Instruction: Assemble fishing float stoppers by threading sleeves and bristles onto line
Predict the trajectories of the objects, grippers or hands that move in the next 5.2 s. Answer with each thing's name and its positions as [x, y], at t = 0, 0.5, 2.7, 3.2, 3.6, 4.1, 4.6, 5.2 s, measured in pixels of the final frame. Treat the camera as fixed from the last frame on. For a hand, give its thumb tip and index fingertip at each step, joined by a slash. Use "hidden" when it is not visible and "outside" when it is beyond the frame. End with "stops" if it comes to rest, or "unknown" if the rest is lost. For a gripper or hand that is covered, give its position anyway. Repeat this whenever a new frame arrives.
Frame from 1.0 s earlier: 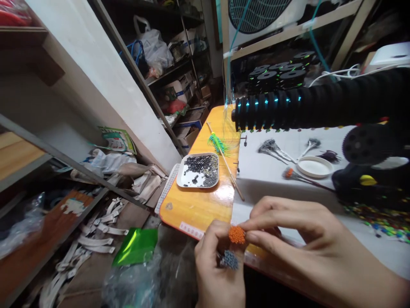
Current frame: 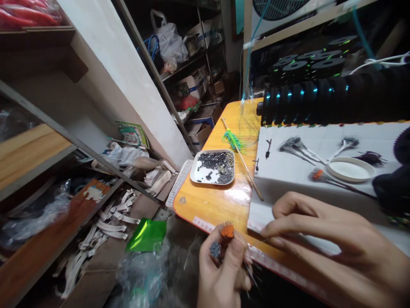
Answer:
orange-tipped bundle of wire stoppers: [227, 232] [242, 234] [212, 202] stops
gray-tipped bundle of wire stoppers: [215, 251] [229, 252] hidden [222, 245] [197, 233] [166, 218] [191, 199] [213, 183]
left hand: [241, 236]/[238, 246] [253, 236]/[253, 251] unknown
right hand: [272, 237]/[264, 243] [271, 255]/[255, 254] [272, 242]/[273, 260] [263, 254]/[259, 247] [273, 260]/[261, 258] [281, 240]/[281, 250] [281, 239]/[284, 253] [282, 237]/[280, 251]

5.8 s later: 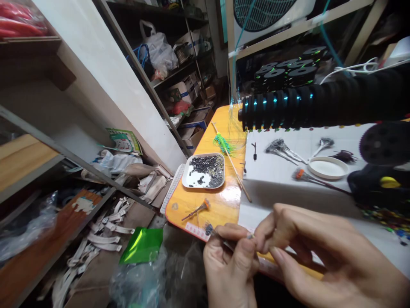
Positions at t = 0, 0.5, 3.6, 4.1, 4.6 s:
gray-tipped bundle of wire stoppers: [209, 230] [210, 230] hidden [217, 255] [211, 262]
right hand: [266, 251]/[283, 269] [267, 250]/[281, 268] [257, 245]/[255, 259] [256, 251]/[250, 260] [264, 251]/[258, 266]

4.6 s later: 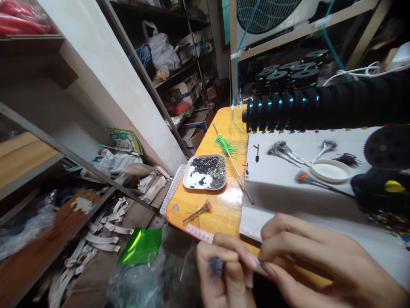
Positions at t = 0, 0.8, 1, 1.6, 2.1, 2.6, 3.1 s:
orange-tipped bundle of wire stoppers: [204, 208] [210, 211] [236, 229] [248, 244] [224, 249] [227, 250] [242, 255]
gray-tipped bundle of wire stoppers: [215, 266] [198, 207] [222, 236] [235, 249] [211, 254] [214, 256] [229, 260]
left hand: [218, 258]/[228, 266] [209, 214]/[208, 221] [239, 225]/[236, 237] [259, 243]/[256, 250] [235, 241]/[235, 253] [236, 243]/[236, 255] [247, 244]/[251, 259]
right hand: [268, 254]/[263, 270] [262, 236]/[258, 250] [262, 239]/[256, 253] [267, 246]/[261, 257] [260, 257]/[253, 263] [262, 250]/[256, 263] [265, 256]/[251, 252]

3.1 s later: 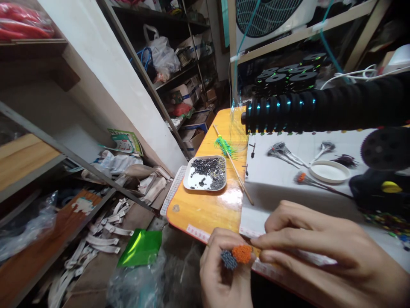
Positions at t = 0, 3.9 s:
orange-tipped bundle of wire stoppers: [242, 254] [199, 200]
gray-tipped bundle of wire stoppers: [229, 259] [188, 262]
left hand: [247, 244]/[251, 259] [207, 254]/[216, 259]
right hand: [264, 256]/[250, 251] [266, 256]/[270, 273]

